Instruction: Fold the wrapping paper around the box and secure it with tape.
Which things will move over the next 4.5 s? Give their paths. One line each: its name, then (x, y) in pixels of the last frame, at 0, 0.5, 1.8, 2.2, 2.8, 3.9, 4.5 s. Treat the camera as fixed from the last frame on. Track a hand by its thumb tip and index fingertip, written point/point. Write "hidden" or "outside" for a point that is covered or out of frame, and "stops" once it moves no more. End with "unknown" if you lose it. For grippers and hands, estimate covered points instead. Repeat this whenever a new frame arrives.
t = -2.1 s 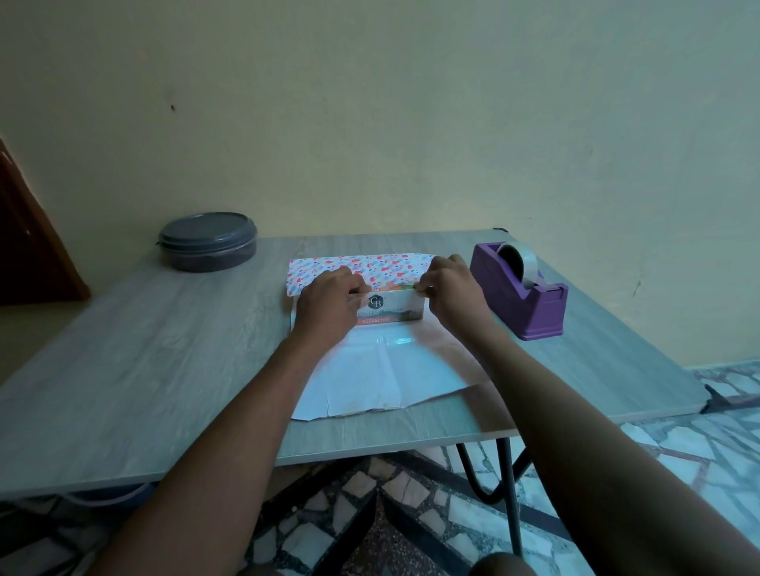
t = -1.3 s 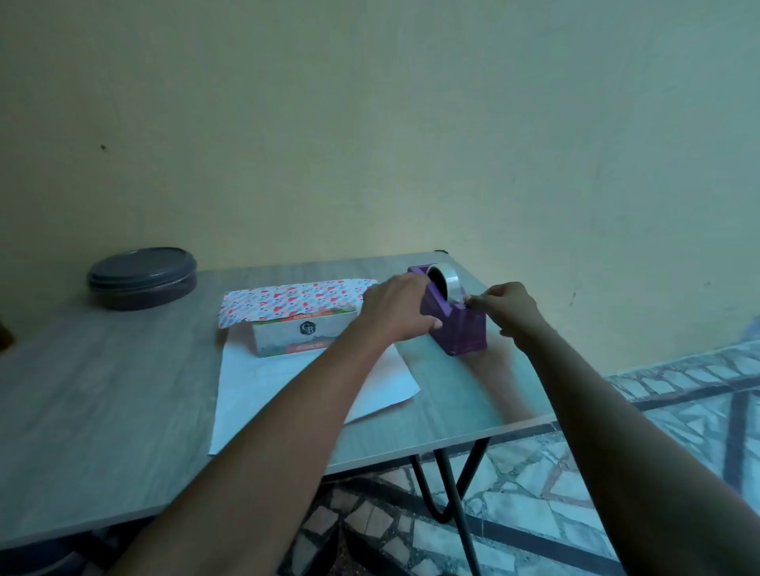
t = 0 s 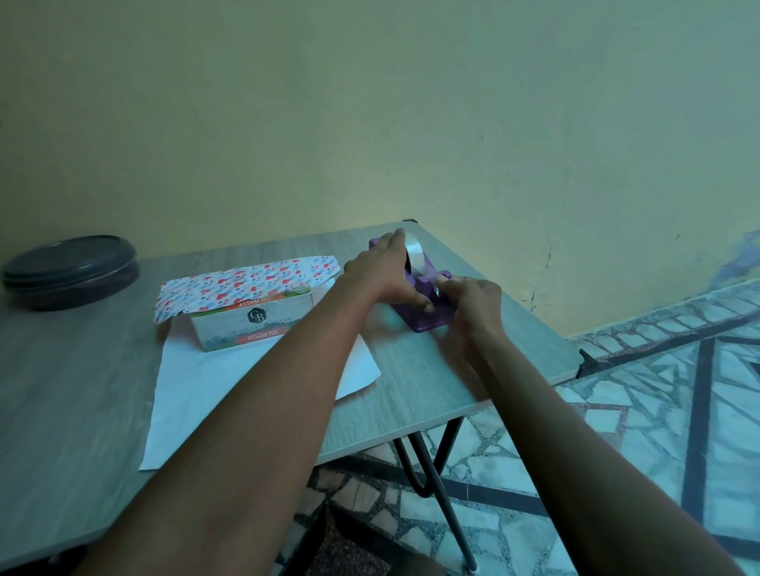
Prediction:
heart-patterned wrapping paper: (223, 366) (223, 366) (215, 366) (213, 365) (205, 367) (220, 369) (218, 305)
printed cardboard box: (252, 321) (252, 321) (223, 327) (208, 330) (215, 329) (230, 327) hidden
strip of clear tape: (442, 280) (444, 310) (238, 305) (228, 313) hidden hidden hidden
left hand: (431, 310)/(399, 228) (435, 310)/(409, 260) (187, 326)/(190, 314) (188, 328)/(191, 320) (190, 323)/(192, 314) (228, 447)/(242, 393) (180, 262)/(201, 253)
right hand: (436, 290)/(440, 296) (446, 306)/(441, 295) (229, 293)/(266, 262) (231, 315)/(291, 275) (241, 316)/(253, 277) (318, 420)/(305, 397) (315, 256)/(306, 260)

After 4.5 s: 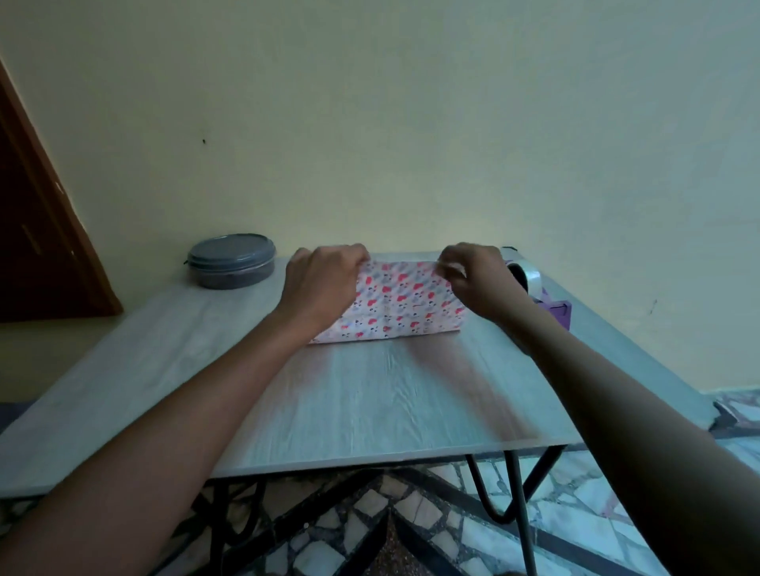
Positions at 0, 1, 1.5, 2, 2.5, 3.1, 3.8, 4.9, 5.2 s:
heart-patterned wrapping paper: (389, 302) (384, 308) (388, 308) (394, 310) (387, 311) (395, 321) (384, 319) (409, 299) (409, 298)
left hand: (351, 263)/(364, 258) (350, 271)/(354, 275) (348, 263)/(357, 262) (377, 297)/(368, 301) (399, 277)/(380, 287) (393, 277)/(394, 268) (401, 287)/(402, 278) (398, 304)/(398, 302) (406, 300)/(406, 300)
right hand: (451, 272)/(442, 274) (421, 274)/(432, 277) (424, 272)/(408, 272) (433, 288)/(431, 286) (419, 308)/(427, 310) (411, 317)/(417, 289) (399, 321)/(422, 280) (436, 306)/(425, 299) (452, 301)/(445, 289)

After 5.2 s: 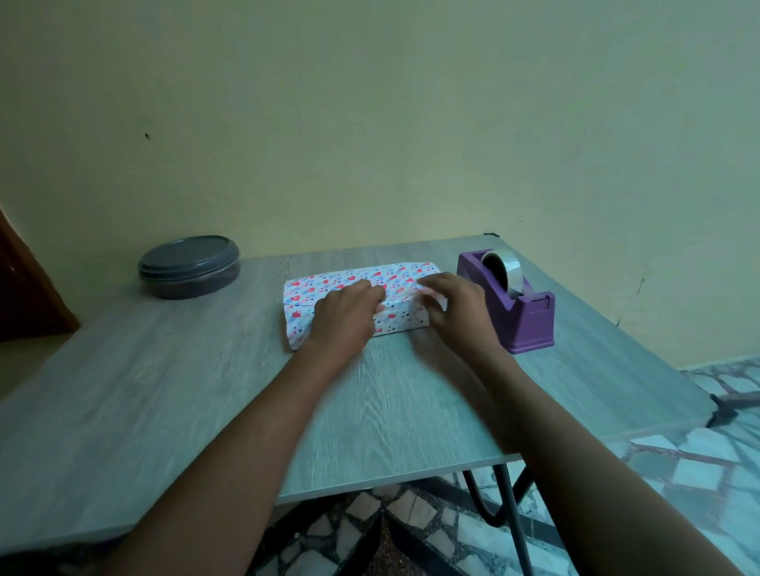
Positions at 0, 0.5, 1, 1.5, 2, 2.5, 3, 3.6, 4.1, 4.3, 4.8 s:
strip of clear tape: hidden hidden hidden (555, 299) (542, 312) (542, 327) (444, 297) (414, 294) (414, 296) (422, 306) hidden
right hand: (426, 300)/(418, 287) (517, 289)/(535, 306) (517, 298)/(524, 302) (542, 290)/(545, 281) (533, 315)/(534, 317) (538, 322)/(536, 330) (443, 293)/(440, 301) (419, 295)/(421, 299) (407, 291)/(432, 301) (420, 305)/(458, 306) (431, 301)/(413, 299)

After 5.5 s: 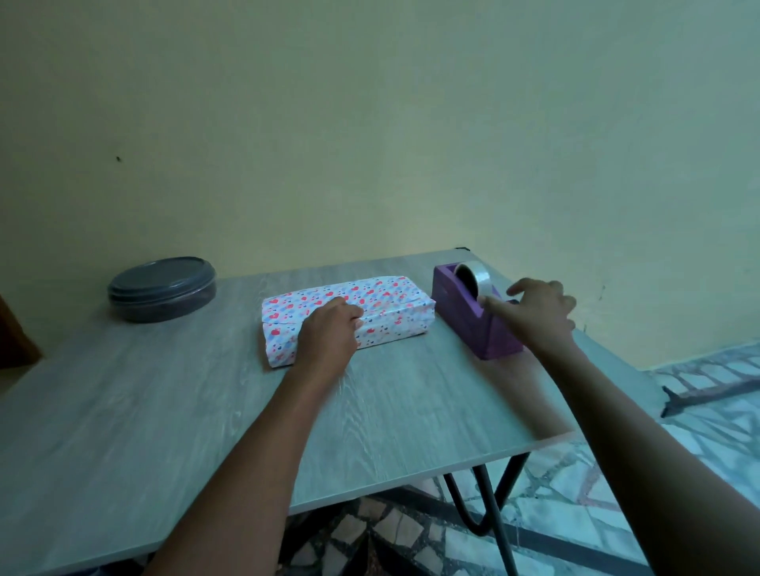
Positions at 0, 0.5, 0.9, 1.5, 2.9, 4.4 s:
heart-patterned wrapping paper: (360, 311) (363, 311) (364, 312) (361, 312) (344, 315) (347, 315)
strip of clear tape: hidden hidden (501, 295) (507, 308) (357, 313) hidden
left hand: (354, 318)/(354, 318) (355, 318)/(357, 315) (356, 317)/(356, 315) (355, 316)/(355, 315) (319, 327)/(326, 326) (314, 331)/(330, 322)
right hand: (486, 304)/(508, 302) (471, 304)/(492, 317) (472, 298)/(503, 303) (507, 298)/(502, 324) (358, 314)/(358, 297) (379, 297)/(376, 284)

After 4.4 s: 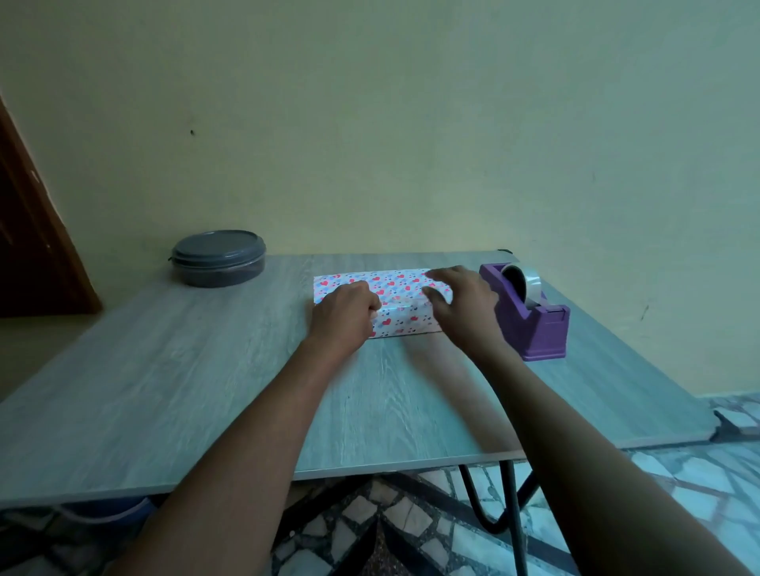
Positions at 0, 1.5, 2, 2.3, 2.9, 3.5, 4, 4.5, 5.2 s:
heart-patterned wrapping paper: (394, 302) (402, 304) (400, 305) (401, 304) (388, 307) (375, 307) (376, 308) (385, 308) (381, 315)
strip of clear tape: hidden (562, 309) (557, 342) (548, 334) (410, 310) (376, 308) (384, 312) hidden hidden
left hand: (362, 312)/(377, 306) (375, 314)/(382, 308) (375, 312)/(381, 307) (376, 313)/(384, 311) (348, 327)/(353, 310) (346, 325)/(351, 310) (344, 329)/(351, 311) (343, 298)/(345, 306) (348, 292)/(355, 297)
right hand: (429, 287)/(427, 275) (553, 308)/(559, 304) (555, 334)/(559, 329) (545, 328)/(539, 331) (412, 307)/(406, 292) (376, 311)/(389, 306) (392, 315)/(400, 294) (389, 304)/(448, 282) (426, 320)/(411, 306)

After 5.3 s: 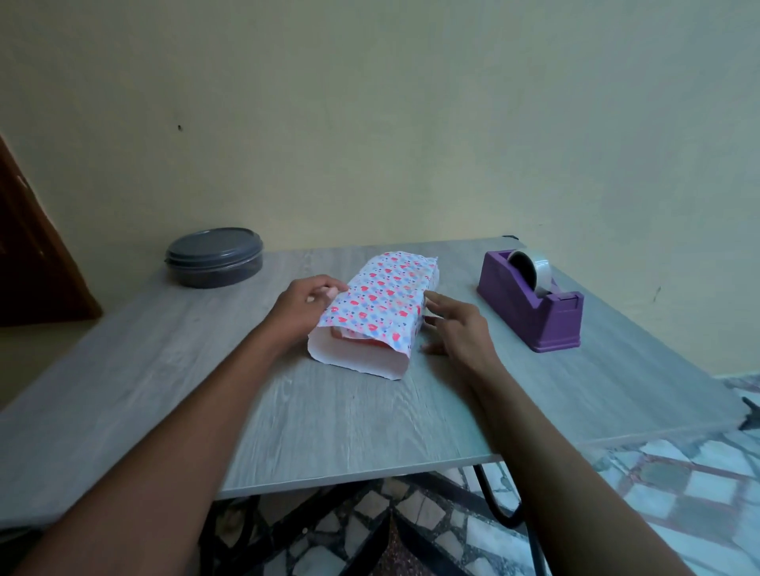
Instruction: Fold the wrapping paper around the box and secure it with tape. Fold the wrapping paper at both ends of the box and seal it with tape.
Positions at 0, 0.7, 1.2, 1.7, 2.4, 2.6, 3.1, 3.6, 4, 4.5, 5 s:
heart-patterned wrapping paper: (378, 311) (387, 273) (399, 285) stops
printed cardboard box: (361, 340) (388, 269) hidden hidden hidden hidden hidden hidden hidden hidden hidden
left hand: (332, 289)/(348, 291) (340, 303)/(347, 273) (365, 248)/(351, 252) (381, 241)/(353, 240) (349, 215)/(320, 186) (387, 216)/(367, 216) (340, 229)/(348, 227) (367, 236)/(377, 235) (367, 242)/(373, 238) (360, 251)/(371, 246) (363, 251)/(373, 245)
right hand: (437, 329)/(418, 299) (417, 302)/(423, 259) (427, 276)/(421, 265) (429, 250)/(431, 260) (432, 233)/(434, 219) (436, 229)/(436, 214) (474, 229)/(428, 216) (454, 241)/(414, 241) (534, 269)/(527, 262) (530, 297)/(558, 310) (537, 289)/(571, 302)

